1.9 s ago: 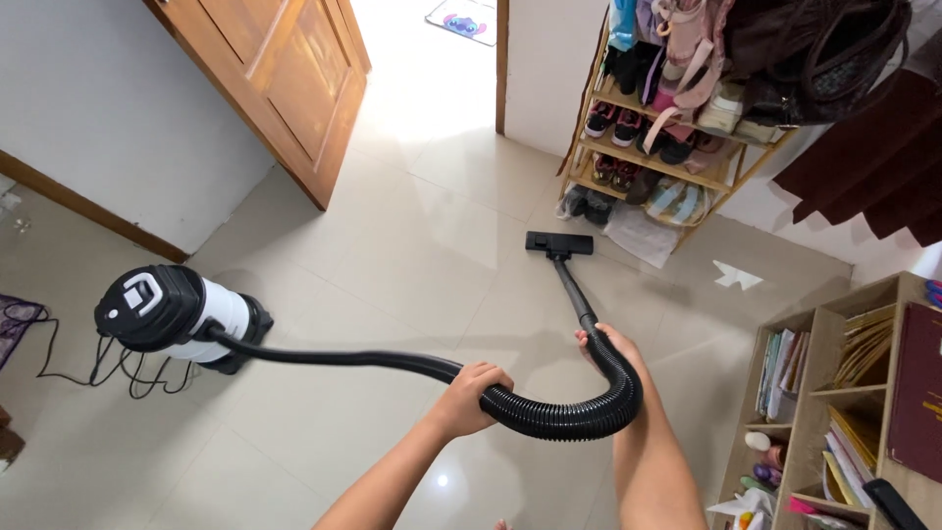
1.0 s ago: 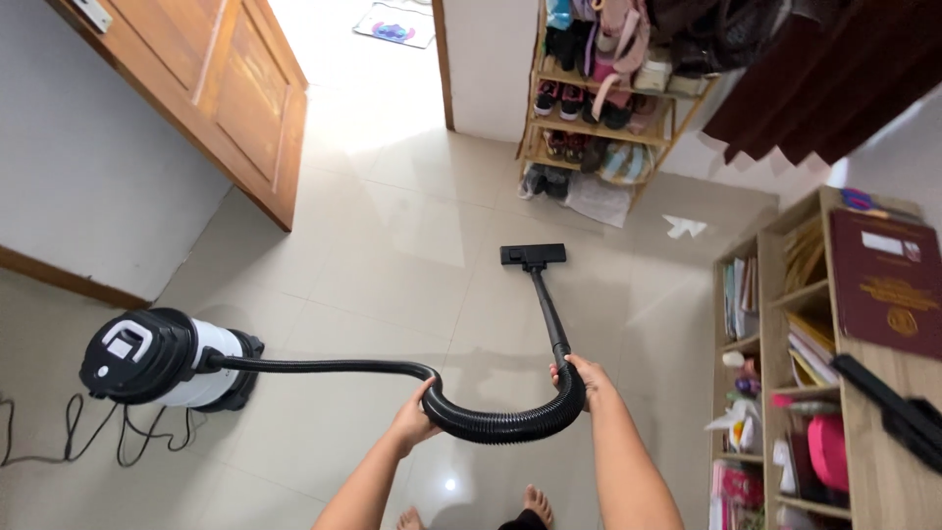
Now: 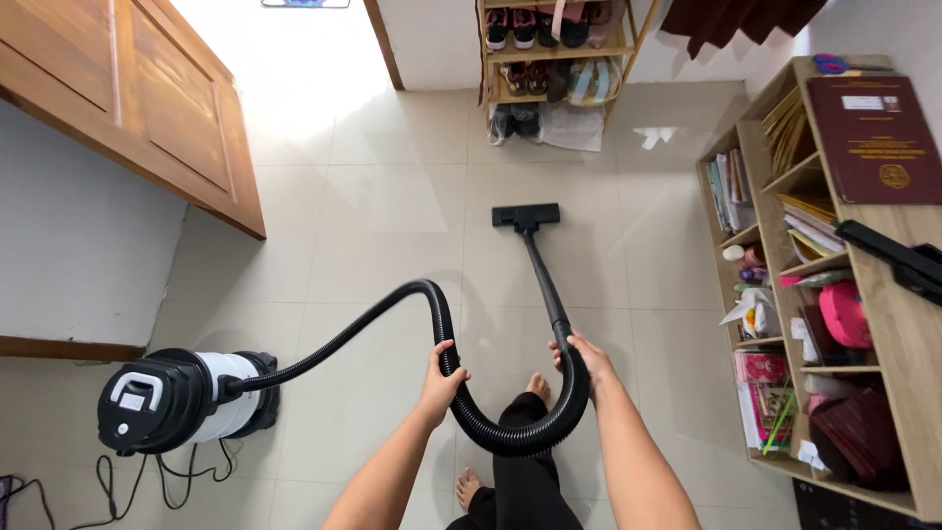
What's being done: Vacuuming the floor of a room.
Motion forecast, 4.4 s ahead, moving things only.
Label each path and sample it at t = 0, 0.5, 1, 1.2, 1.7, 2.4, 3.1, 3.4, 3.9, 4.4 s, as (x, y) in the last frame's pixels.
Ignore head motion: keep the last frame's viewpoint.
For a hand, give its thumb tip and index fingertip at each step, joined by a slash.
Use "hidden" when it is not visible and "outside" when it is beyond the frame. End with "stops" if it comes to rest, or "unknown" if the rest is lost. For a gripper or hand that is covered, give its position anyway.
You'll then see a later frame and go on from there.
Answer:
black vacuum hose with wand and floor nozzle: (561, 324) (568, 238) (564, 205) (565, 211) (579, 290) (581, 410) outside outside (612, 512) (632, 430)
left hand: (464, 372)/(453, 342) (485, 295)/(469, 275) (481, 274)/(462, 263) (482, 285)/(463, 273) (488, 354)/(473, 333) (470, 460)/(460, 426) outside outside (503, 529)/(496, 492) (515, 445)/(505, 413)
right hand: (571, 336)/(565, 327) (579, 248)/(571, 248) (572, 210)/(565, 211) (574, 216)/(565, 216) (587, 297)/(575, 300) (589, 418)/(574, 416) outside outside outside/(618, 511) (637, 448)/(625, 437)

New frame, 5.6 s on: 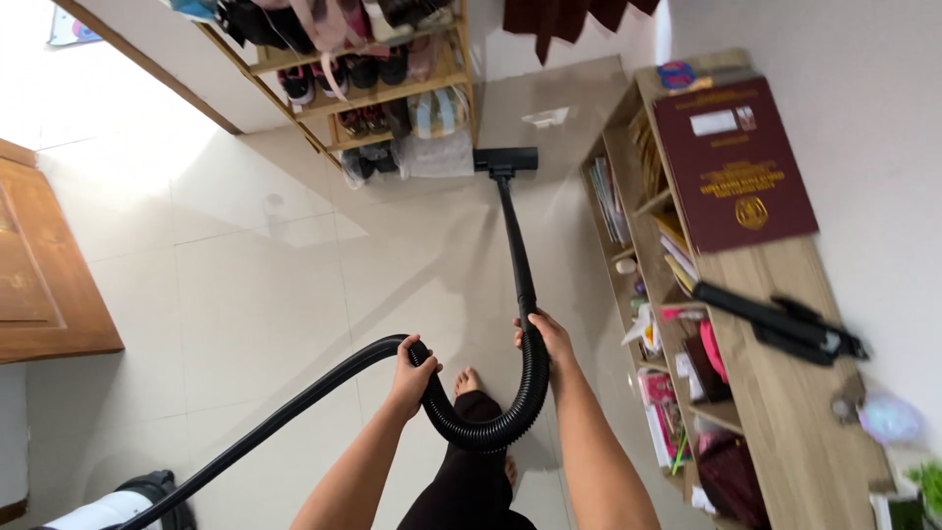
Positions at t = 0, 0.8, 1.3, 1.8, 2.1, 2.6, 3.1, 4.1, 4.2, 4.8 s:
black vacuum hose with wand and floor nozzle: (527, 302) (542, 268) (587, 288) (579, 215) (574, 179) (578, 151) (581, 162) (513, 256) (506, 239) (513, 127)
left hand: (435, 362)/(418, 338) (478, 311)/(464, 284) (523, 320)/(510, 292) (508, 280)/(491, 259) (520, 249)/(502, 229) (518, 231)/(499, 215) (512, 256)/(492, 242) (417, 308)/(412, 279) (403, 283)/(397, 258) (390, 166)/(383, 154)
right hand: (530, 316)/(524, 308) (548, 285)/(546, 275) (597, 306)/(589, 296) (587, 230)/(579, 224) (581, 192)/(573, 192) (587, 159)/(579, 168) (590, 174)/(582, 184) (522, 272)/(511, 273) (516, 251)/(502, 251) (517, 136)/(503, 134)

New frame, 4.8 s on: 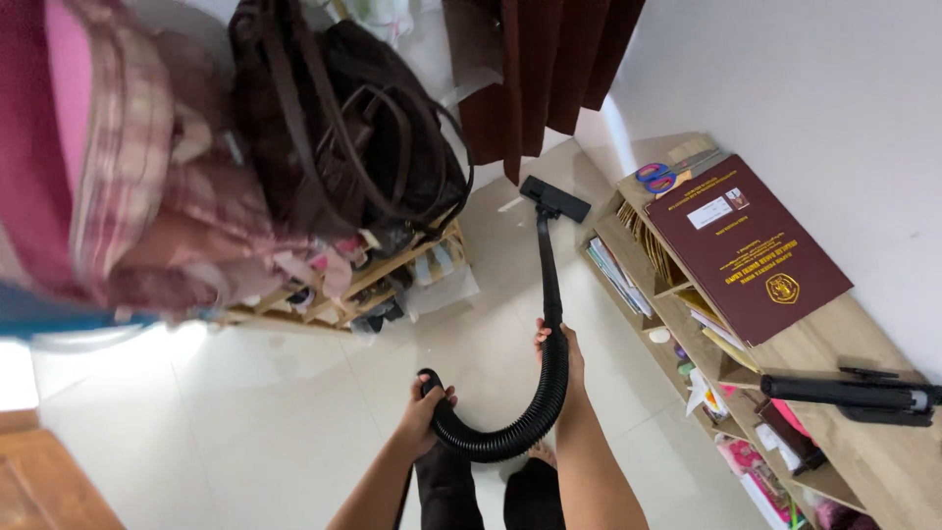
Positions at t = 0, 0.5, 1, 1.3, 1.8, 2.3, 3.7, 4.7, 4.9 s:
black vacuum hose with wand and floor nozzle: (553, 312) (558, 303) (560, 280) (554, 272) (560, 273) (560, 292) (556, 333) (553, 333) (549, 346)
left hand: (444, 389)/(430, 373) (416, 368)/(416, 366) (406, 363)/(413, 370) (403, 359)/(414, 366) (405, 359)/(412, 367) (407, 373)/(410, 379) (404, 398)/(405, 403) (401, 408)/(395, 410) (398, 415)/(390, 414)
right hand: (563, 323)/(546, 320) (566, 316)/(552, 307) (567, 288)/(555, 279) (559, 281)/(546, 275) (565, 282)/(551, 276) (567, 303)/(554, 294) (561, 342)/(549, 334) (558, 340)/(548, 333) (552, 357)/(542, 349)

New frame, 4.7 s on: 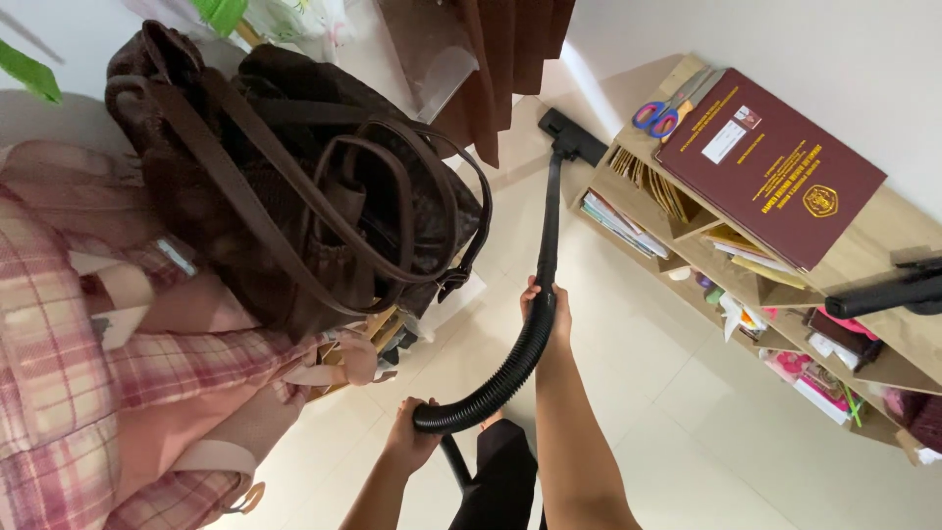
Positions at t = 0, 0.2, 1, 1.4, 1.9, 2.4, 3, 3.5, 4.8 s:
black vacuum hose with wand and floor nozzle: (546, 275) (545, 290) (536, 322) (581, 362) (685, 393) (785, 465) (916, 522) outside (858, 387)
left hand: (418, 400)/(413, 404) (418, 407)/(410, 409) (448, 448)/(429, 438) (511, 486)/(484, 467) outside/(598, 511) outside outside outside outside
right hand: (553, 283)/(540, 278) (552, 303)/(539, 297) (545, 338)/(528, 336) (599, 382)/(581, 380) (713, 408)/(696, 412) (805, 466)/(784, 464) (921, 510)/(900, 514) outside (880, 393)/(844, 377)

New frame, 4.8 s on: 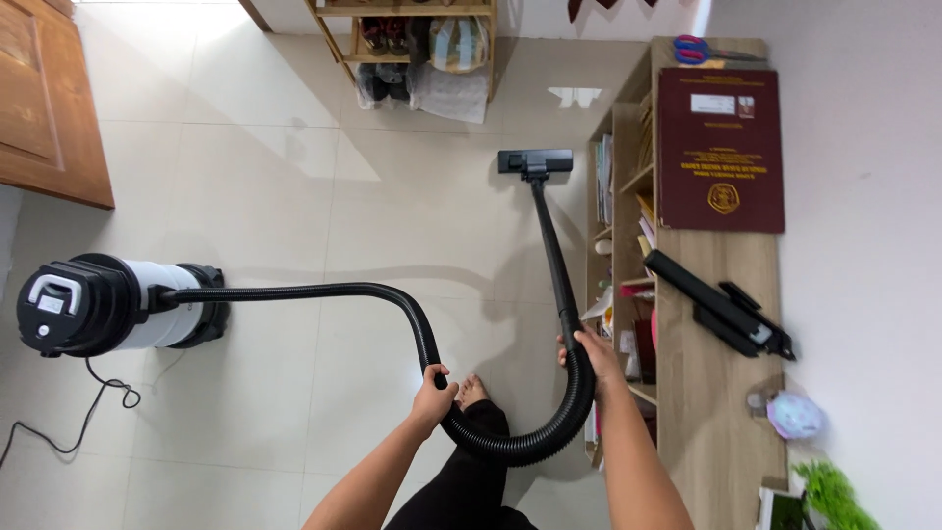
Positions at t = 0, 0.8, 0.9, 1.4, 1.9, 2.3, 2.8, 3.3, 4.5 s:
black vacuum hose with wand and floor nozzle: (570, 319) (571, 269) (573, 261) (581, 251) (585, 227) (600, 230) (546, 284) (563, 302) (595, 236)
left hand: (456, 386)/(446, 374) (461, 348)/(453, 336) (465, 349)/(459, 336) (481, 340)/(472, 332) (496, 328)/(487, 322) (492, 357)/(481, 353) (431, 359)/(423, 344) (452, 408)/(446, 391) (504, 328)/(495, 324)
right hand: (577, 332)/(571, 319) (580, 276)/(576, 275) (579, 270)/(576, 264) (581, 264)/(575, 271) (579, 236)/(577, 247) (593, 229)/(589, 239) (564, 295)/(549, 291) (570, 305)/(559, 307) (615, 236)/(588, 229)

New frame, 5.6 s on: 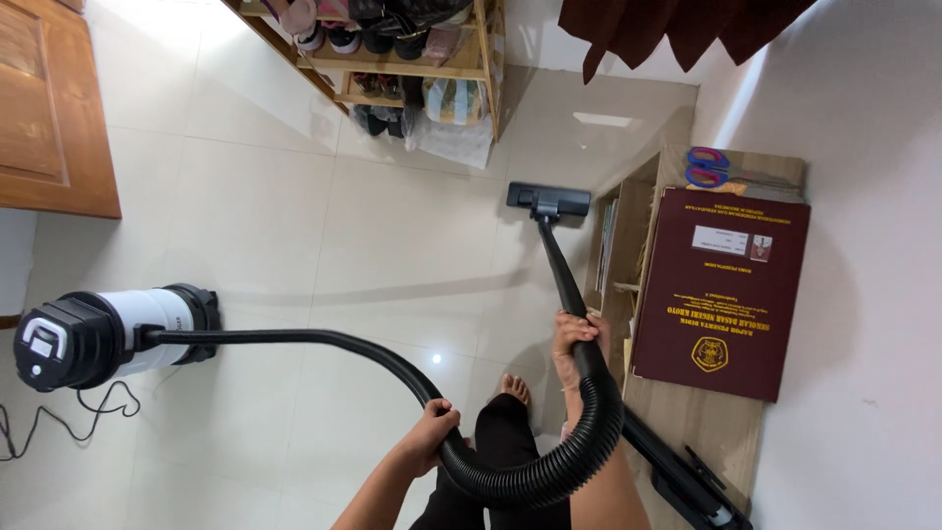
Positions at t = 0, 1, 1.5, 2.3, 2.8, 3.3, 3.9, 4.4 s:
black vacuum hose with wand and floor nozzle: (575, 312) (542, 394) (509, 483) outside outside outside (528, 513) outside
left hand: (458, 419)/(452, 405) (404, 510)/(398, 492) outside outside outside outside outside outside
right hand: (591, 315)/(572, 316) (534, 398)/(531, 413) (507, 484)/(505, 496) outside outside outside (519, 521)/(522, 529) outside

